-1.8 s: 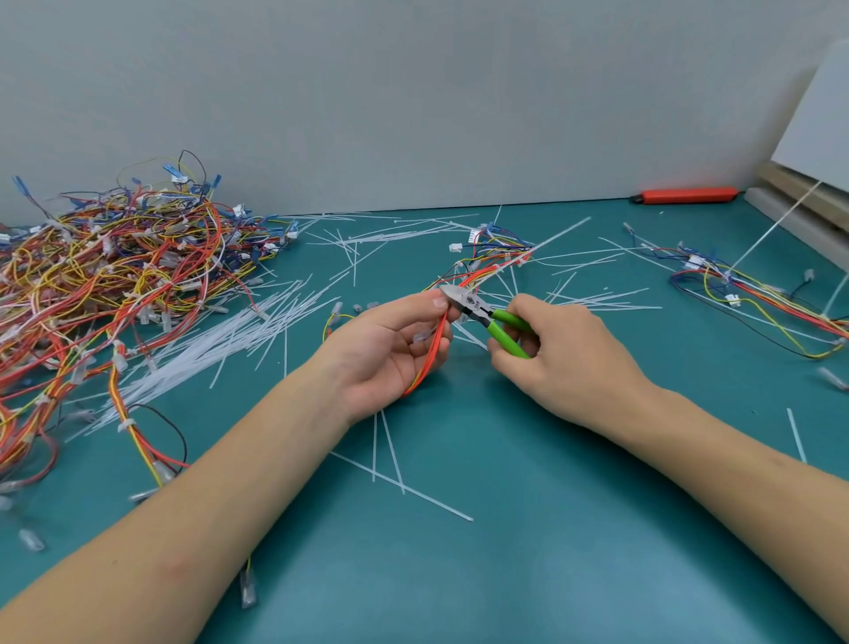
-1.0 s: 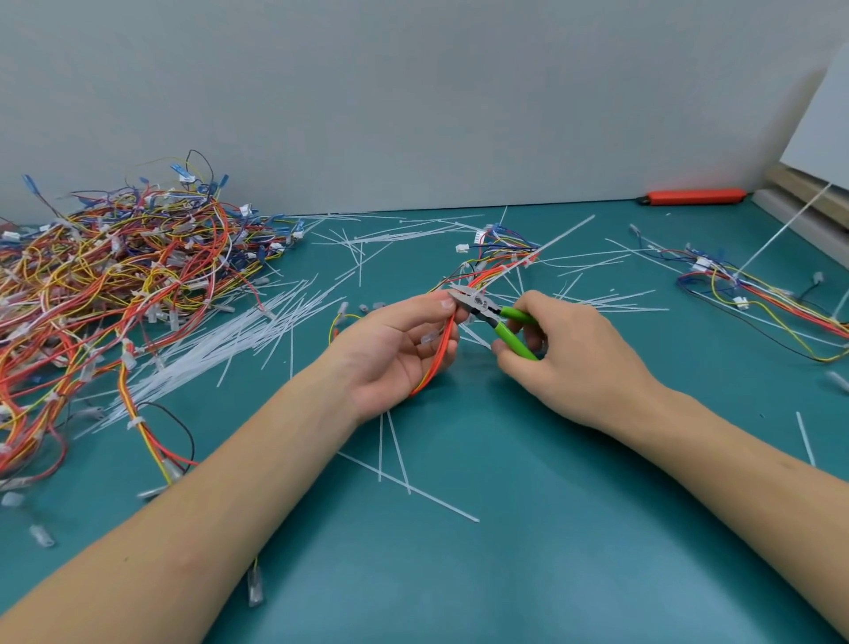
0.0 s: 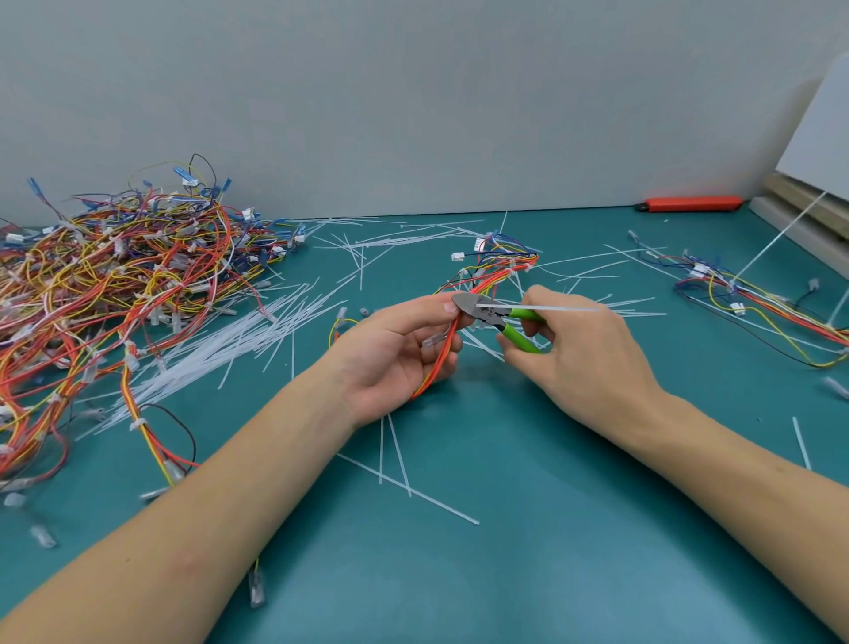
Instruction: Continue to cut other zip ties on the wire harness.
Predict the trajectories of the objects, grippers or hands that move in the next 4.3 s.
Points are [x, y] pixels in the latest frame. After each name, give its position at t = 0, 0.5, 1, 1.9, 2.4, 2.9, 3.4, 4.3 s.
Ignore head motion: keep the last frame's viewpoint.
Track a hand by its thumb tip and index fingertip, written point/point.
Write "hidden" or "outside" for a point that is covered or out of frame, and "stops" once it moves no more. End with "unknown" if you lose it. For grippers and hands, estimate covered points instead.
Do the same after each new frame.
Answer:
left hand: [460, 314]/[479, 302] [460, 313]/[473, 306] [462, 313]/[474, 307] [462, 314]/[473, 310] stops
right hand: [501, 338]/[537, 338] [500, 347]/[520, 335] [506, 345]/[529, 340] [500, 346]/[520, 336] [507, 345]/[530, 341] [507, 346]/[527, 340] [500, 351]/[515, 337] [499, 353]/[515, 342]

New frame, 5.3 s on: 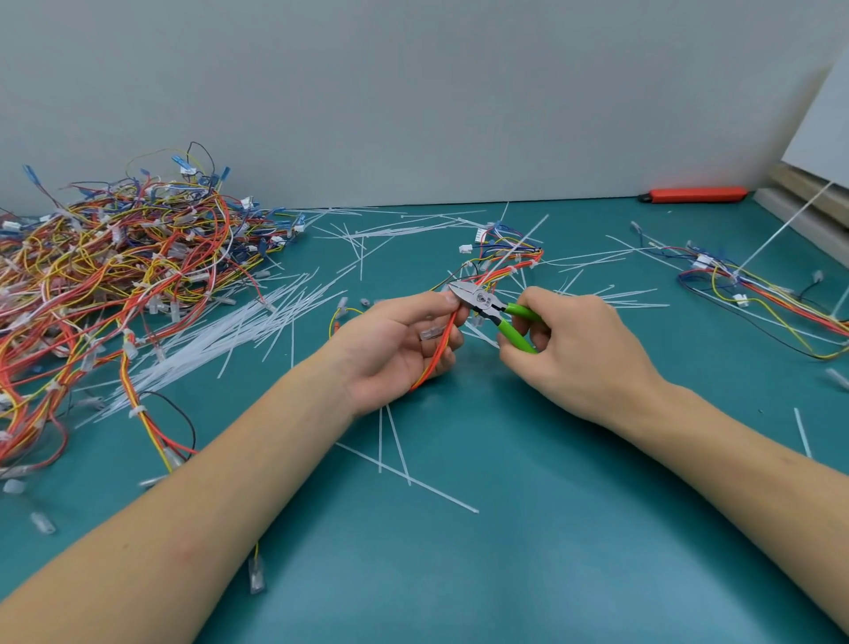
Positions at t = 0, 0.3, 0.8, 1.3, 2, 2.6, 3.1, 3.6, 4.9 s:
right hand: [503, 339]/[526, 335] [506, 341]/[527, 336] [508, 342]/[527, 340] [505, 342]/[526, 338] [499, 338]/[524, 333] [502, 342]/[524, 338] [497, 341]/[515, 328] [499, 334]/[514, 316] [497, 337]/[517, 325]

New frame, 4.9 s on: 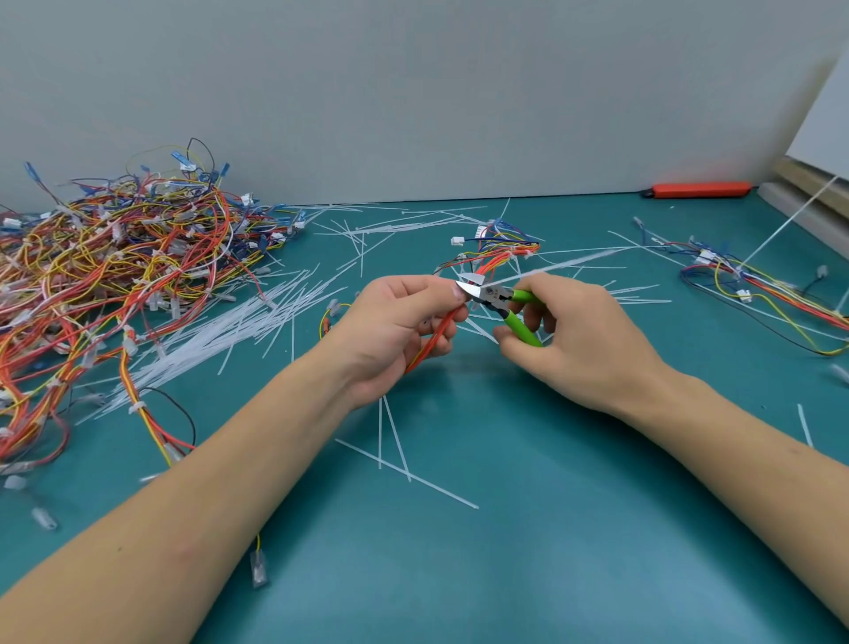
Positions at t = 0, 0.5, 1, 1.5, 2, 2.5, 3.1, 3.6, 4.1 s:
green-handled cutting pliers: [501, 304] [501, 303] [502, 302] [502, 302] [509, 292] [519, 287] [527, 294] [541, 297] [522, 293]
red, yellow and blue wire harness with zip ties: [446, 320] [446, 320] [448, 319] [448, 320] [466, 307] [485, 302] [501, 301] [508, 298] [491, 305]
left hand: [460, 298]/[466, 306] [461, 298]/[467, 308] [466, 297]/[470, 304] [464, 295]/[471, 304] [471, 285]/[483, 293] [478, 278]/[489, 288] [492, 289]/[502, 278] [503, 312]/[523, 283] [487, 290]/[511, 279]
right hand: [497, 333]/[517, 321] [498, 333]/[520, 324] [497, 329]/[531, 329] [495, 327]/[531, 332] [498, 322]/[516, 336] [505, 316]/[503, 329] [500, 311]/[495, 311] [510, 299]/[518, 298] [501, 311]/[505, 310]

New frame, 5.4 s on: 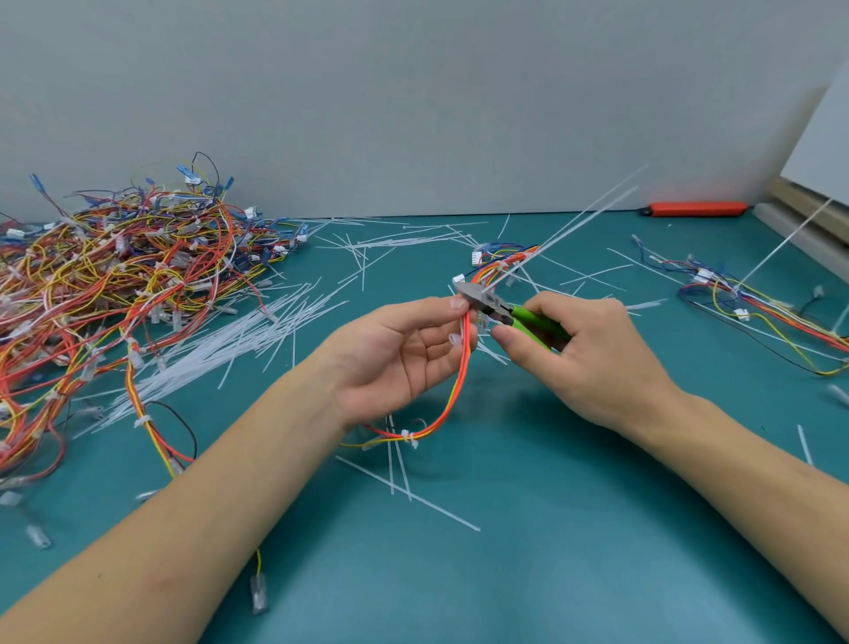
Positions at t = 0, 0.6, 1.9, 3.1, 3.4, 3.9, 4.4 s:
right hand: [501, 327]/[524, 346] [498, 344]/[506, 336] [500, 334]/[500, 325] [497, 333]/[506, 336] [494, 337]/[508, 343] [494, 334]/[498, 338] [490, 337]/[497, 341]

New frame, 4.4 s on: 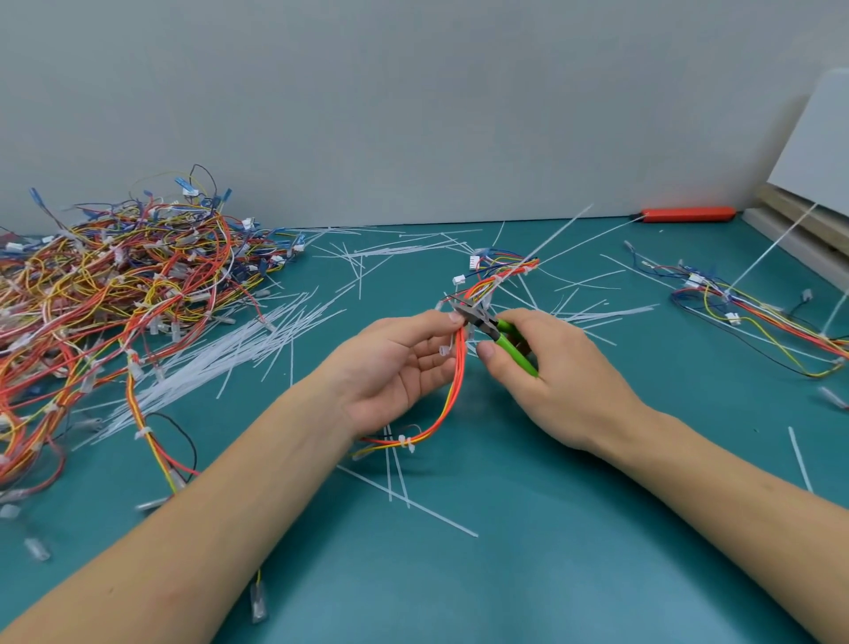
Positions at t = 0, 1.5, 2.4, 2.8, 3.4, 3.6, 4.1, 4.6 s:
right hand: [485, 344]/[492, 347] [488, 352]/[523, 366] [489, 353]/[508, 362] [486, 357]/[497, 355] [486, 354]/[491, 348] [489, 353]/[511, 364] [486, 353]/[500, 357] [489, 354]/[510, 361]

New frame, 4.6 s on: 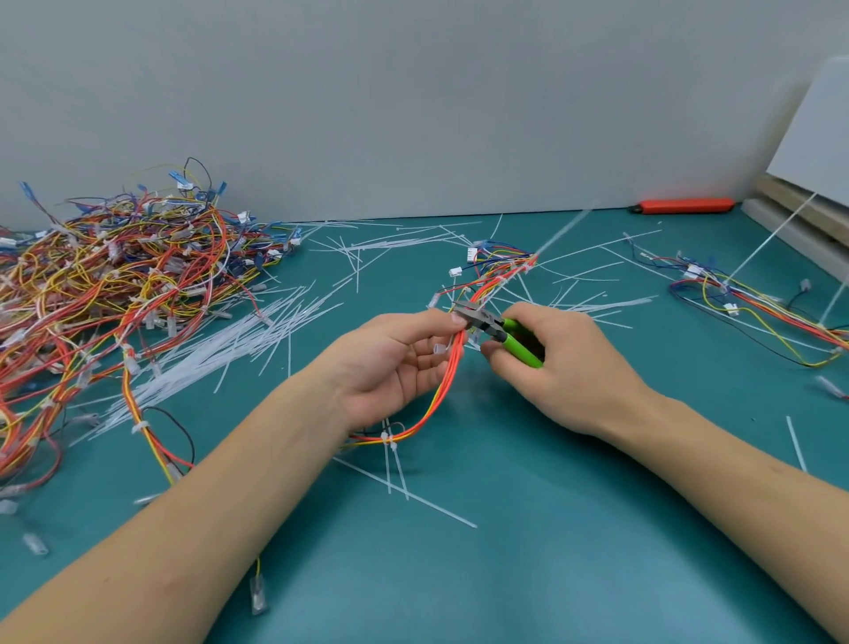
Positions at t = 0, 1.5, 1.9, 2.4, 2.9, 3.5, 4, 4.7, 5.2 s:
left hand: [466, 327]/[473, 327] [474, 325]/[483, 330] [469, 332]/[488, 340] [470, 325]/[481, 331] [467, 324]/[478, 329] [468, 328]/[479, 333] [470, 323]/[482, 330] [475, 324]/[487, 330] [469, 326]/[481, 336]
right hand: [487, 346]/[509, 353] [492, 339]/[528, 355] [490, 342]/[525, 355] [487, 345]/[517, 354] [487, 342]/[514, 354] [488, 342]/[511, 350] [486, 340]/[507, 350] [492, 340]/[531, 361] [489, 345]/[517, 359]

